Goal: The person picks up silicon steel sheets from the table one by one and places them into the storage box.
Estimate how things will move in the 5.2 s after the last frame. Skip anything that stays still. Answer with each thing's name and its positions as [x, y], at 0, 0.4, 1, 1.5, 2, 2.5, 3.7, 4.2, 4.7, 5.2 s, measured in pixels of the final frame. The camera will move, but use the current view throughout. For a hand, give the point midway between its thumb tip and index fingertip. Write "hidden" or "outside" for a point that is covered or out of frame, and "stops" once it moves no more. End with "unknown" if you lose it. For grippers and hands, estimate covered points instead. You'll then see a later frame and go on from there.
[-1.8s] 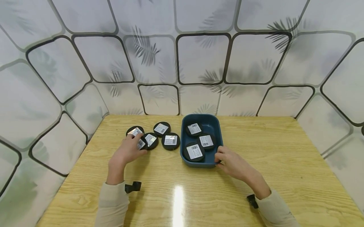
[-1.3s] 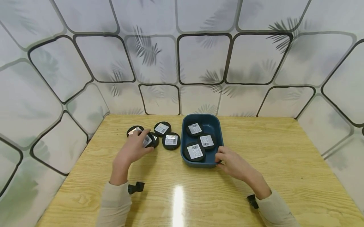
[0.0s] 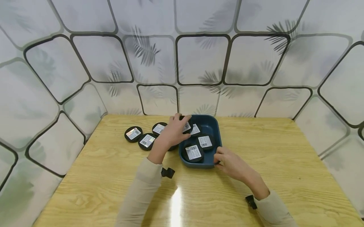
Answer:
black round disc with white label: [185, 126] [193, 127] [193, 127] [195, 128] [196, 128] [196, 128] stops
left hand: [191, 125] [198, 126] [198, 128] [200, 129] [201, 129] [199, 129] [199, 129] [193, 126] [174, 127] [162, 125]

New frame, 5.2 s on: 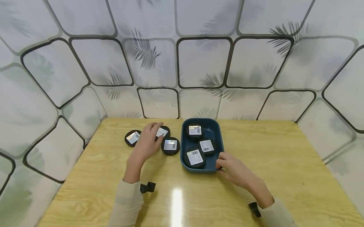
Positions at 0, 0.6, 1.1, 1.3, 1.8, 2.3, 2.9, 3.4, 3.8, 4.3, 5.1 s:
left hand: [163, 129] [160, 131] [159, 132] [157, 132] [158, 133] [159, 135] [158, 138] [161, 146] [162, 149] [162, 149] [155, 145]

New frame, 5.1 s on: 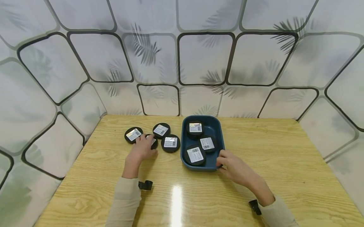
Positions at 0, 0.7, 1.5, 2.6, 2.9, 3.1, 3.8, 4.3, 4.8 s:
black round disc with white label: [150, 142] [150, 142] [150, 142] [150, 143] [151, 143] [151, 143] [151, 143] [151, 137] [156, 134]
left hand: [155, 143] [152, 142] [151, 139] [150, 143] [151, 142] [151, 143] [149, 144] [148, 138] [153, 134]

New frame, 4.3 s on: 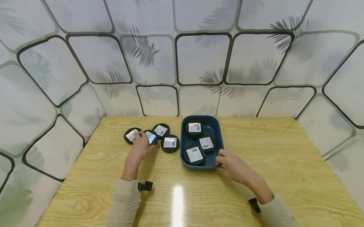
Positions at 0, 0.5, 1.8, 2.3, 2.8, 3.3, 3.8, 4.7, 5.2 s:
black round disc with white label: [150, 137] [154, 133] [181, 131] [197, 133] [207, 136] [210, 139] stops
left hand: [148, 138] [152, 134] [181, 132] [197, 133] [207, 136] [209, 139] stops

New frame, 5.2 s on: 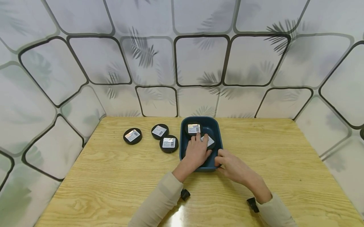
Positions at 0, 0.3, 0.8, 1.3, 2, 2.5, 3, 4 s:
left hand: [209, 141] [209, 142] [207, 143] [197, 136] [176, 131] [166, 130] [161, 132] [161, 136]

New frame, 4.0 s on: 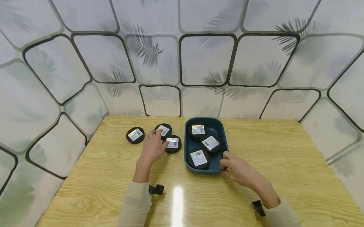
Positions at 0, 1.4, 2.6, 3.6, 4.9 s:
left hand: [165, 136] [136, 134] [136, 134] [137, 135] [139, 136]

